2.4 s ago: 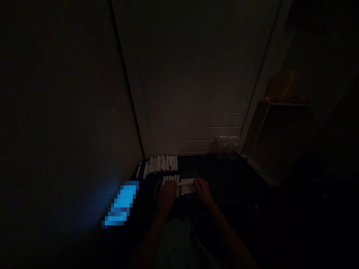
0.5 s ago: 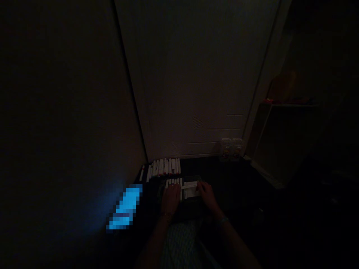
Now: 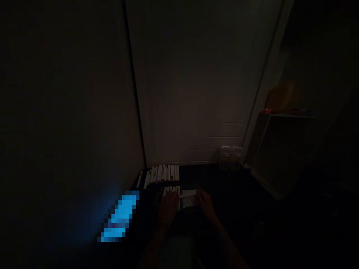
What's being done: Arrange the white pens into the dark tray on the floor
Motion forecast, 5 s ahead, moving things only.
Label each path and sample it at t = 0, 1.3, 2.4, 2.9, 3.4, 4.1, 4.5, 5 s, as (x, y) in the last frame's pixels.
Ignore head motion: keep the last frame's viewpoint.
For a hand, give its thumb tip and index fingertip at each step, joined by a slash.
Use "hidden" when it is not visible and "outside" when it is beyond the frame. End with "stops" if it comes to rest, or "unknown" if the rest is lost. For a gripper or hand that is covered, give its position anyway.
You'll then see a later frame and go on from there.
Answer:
right hand: (198, 193)/(195, 196) (198, 193)/(195, 198) (197, 198)/(193, 198) (196, 200)/(192, 199) (195, 201)/(191, 201) (197, 197)/(194, 196) stops

